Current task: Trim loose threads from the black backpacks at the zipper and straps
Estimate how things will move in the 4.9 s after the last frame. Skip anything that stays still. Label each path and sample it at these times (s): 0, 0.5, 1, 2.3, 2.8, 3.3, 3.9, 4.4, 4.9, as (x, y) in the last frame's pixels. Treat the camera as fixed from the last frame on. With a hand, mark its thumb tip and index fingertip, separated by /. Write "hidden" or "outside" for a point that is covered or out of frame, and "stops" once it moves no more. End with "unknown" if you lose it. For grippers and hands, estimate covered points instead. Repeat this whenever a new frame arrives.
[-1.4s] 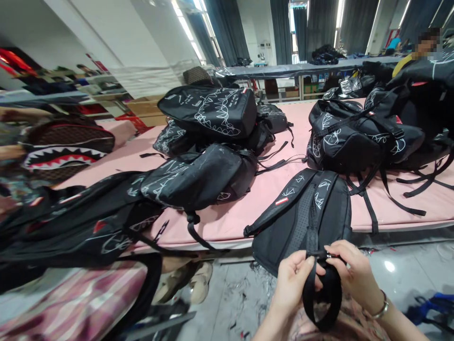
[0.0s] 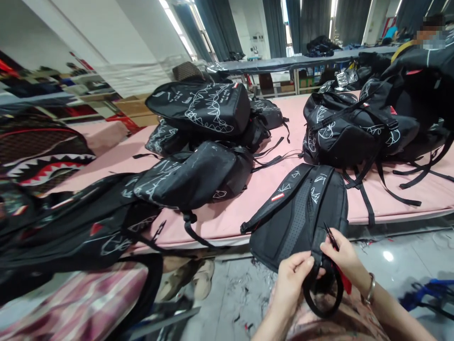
black backpack with white line print: (302, 227) (300, 226) (301, 226) (292, 194) (296, 184) (297, 179) (299, 188) (295, 184) (295, 178)
thread snips with red ribbon: (331, 238) (327, 253) (327, 251) hidden hidden (334, 193) (309, 154) (328, 170) hidden
left hand: (315, 260)/(318, 256) (309, 257)/(312, 254) (310, 256)/(313, 254) (238, 209)/(233, 194) (259, 167)/(249, 144) (292, 136)/(291, 141) (292, 134)/(291, 142) (294, 195)/(290, 191) (300, 192)/(301, 196)
right hand: (322, 240)/(325, 242) (330, 255)/(324, 252) (330, 255)/(324, 251) (340, 212)/(348, 194) (308, 233)/(315, 213) (327, 197)/(327, 190) (310, 158)/(309, 163) (326, 174)/(319, 178) unknown

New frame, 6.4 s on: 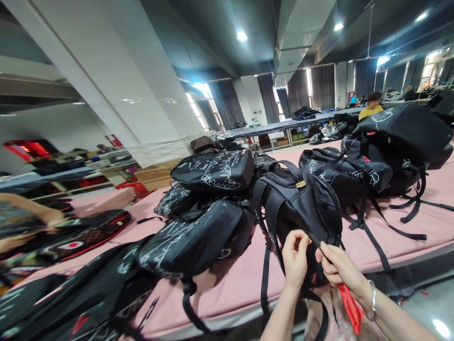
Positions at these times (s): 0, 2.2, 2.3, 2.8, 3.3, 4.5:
thread snips with red ribbon: (319, 246) (341, 216) (321, 225) (279, 229) (271, 231) (286, 254)
left hand: (306, 237)/(307, 241) (269, 241)/(259, 240) (264, 234)/(252, 230) (258, 224)/(261, 228) (259, 226)/(261, 230) (278, 257)/(280, 259)
right hand: (321, 243)/(319, 261) (335, 223)/(337, 213) (319, 233)/(321, 221) (285, 237)/(282, 226) (277, 236)/(275, 227) (298, 261)/(286, 252)

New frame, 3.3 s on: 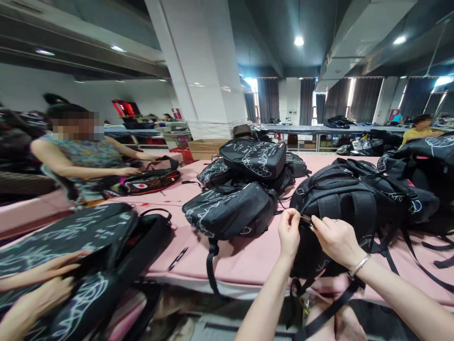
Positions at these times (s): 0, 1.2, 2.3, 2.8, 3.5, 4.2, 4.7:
black backpack with white line print: (333, 224) (332, 223) (331, 223) (347, 238) (361, 247) (374, 249) (376, 252)
thread snips with red ribbon: (309, 221) (310, 249) (308, 256) (390, 239) (443, 265) (409, 233) (394, 225)
left hand: (297, 213)/(298, 217) (302, 248)/(302, 251) (286, 245)/(290, 245) (334, 293)/(331, 273) (316, 267)/(314, 269) (369, 214)/(368, 217) (370, 213)/(368, 220)
right hand: (315, 227)/(312, 218) (320, 260)/(311, 247) (316, 262)/(311, 254) (388, 242)/(387, 233) (441, 268)/(439, 260) (414, 244)/(412, 235) (398, 231)/(401, 231)

